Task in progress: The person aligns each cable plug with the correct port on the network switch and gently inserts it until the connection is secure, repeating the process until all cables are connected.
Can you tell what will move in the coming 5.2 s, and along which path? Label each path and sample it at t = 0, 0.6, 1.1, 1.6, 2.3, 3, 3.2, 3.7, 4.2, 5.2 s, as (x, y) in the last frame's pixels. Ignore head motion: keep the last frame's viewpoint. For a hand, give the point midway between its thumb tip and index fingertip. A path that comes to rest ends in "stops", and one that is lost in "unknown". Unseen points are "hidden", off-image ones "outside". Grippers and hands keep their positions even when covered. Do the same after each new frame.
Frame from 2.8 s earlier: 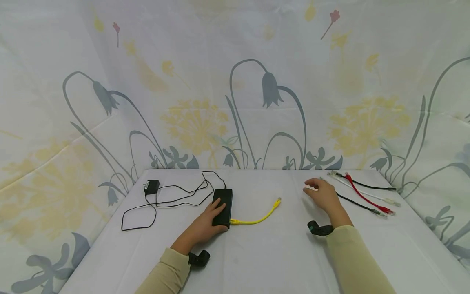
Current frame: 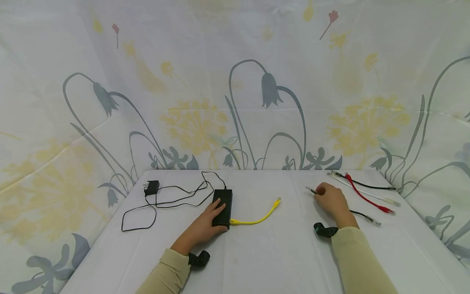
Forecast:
black ethernet cable: (345, 208) (339, 206) (334, 204) (328, 203) (321, 203) (312, 204) (310, 204) (305, 205) (300, 206) (292, 208)
right hand: (317, 194) (310, 190) (304, 190) (299, 192) (292, 195) (284, 199) (282, 199) (278, 201) (273, 204) (265, 209)

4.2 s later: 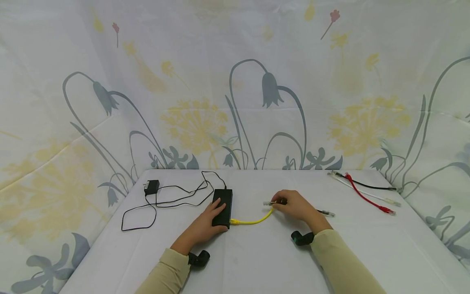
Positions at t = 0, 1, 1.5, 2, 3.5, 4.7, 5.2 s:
black ethernet cable: (300, 206) (292, 208) (288, 210) (284, 211) (276, 213) (270, 215) (268, 216)
right hand: (273, 204) (265, 209) (261, 211) (258, 213) (249, 216) (242, 216) (241, 216)

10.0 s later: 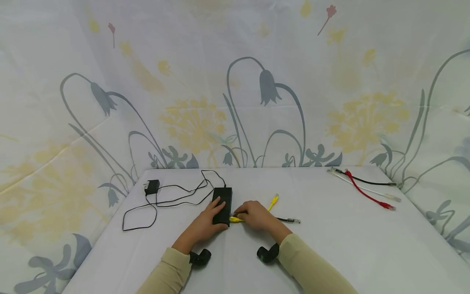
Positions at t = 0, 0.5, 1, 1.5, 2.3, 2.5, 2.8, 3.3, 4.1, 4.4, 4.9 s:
right hand: (238, 214) (238, 214) (237, 214) (237, 213) (245, 206) (250, 203) (257, 199) (268, 193) (290, 184) (300, 180) (320, 177)

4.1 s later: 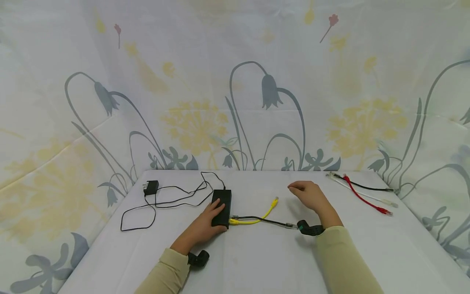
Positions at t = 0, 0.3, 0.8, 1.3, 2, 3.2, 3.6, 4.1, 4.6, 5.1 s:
red ethernet cable: (360, 198) (360, 198) (360, 198) (360, 198) (362, 198) (357, 204) (352, 201) (343, 198) (336, 197) (328, 197)
right hand: (290, 187) (300, 183) (319, 180) (338, 185) (348, 192) (335, 198) (330, 194) (324, 189) (316, 191) (309, 192)

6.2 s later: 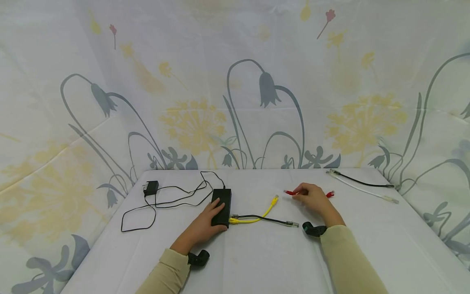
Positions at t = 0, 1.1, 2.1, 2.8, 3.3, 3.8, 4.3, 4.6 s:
red ethernet cable: (310, 195) (293, 197) (280, 200) (273, 203) (267, 204) (264, 204) (261, 204) (260, 206)
right hand: (294, 195) (279, 199) (267, 204) (259, 208) (254, 209) (250, 208) (247, 208) (245, 210)

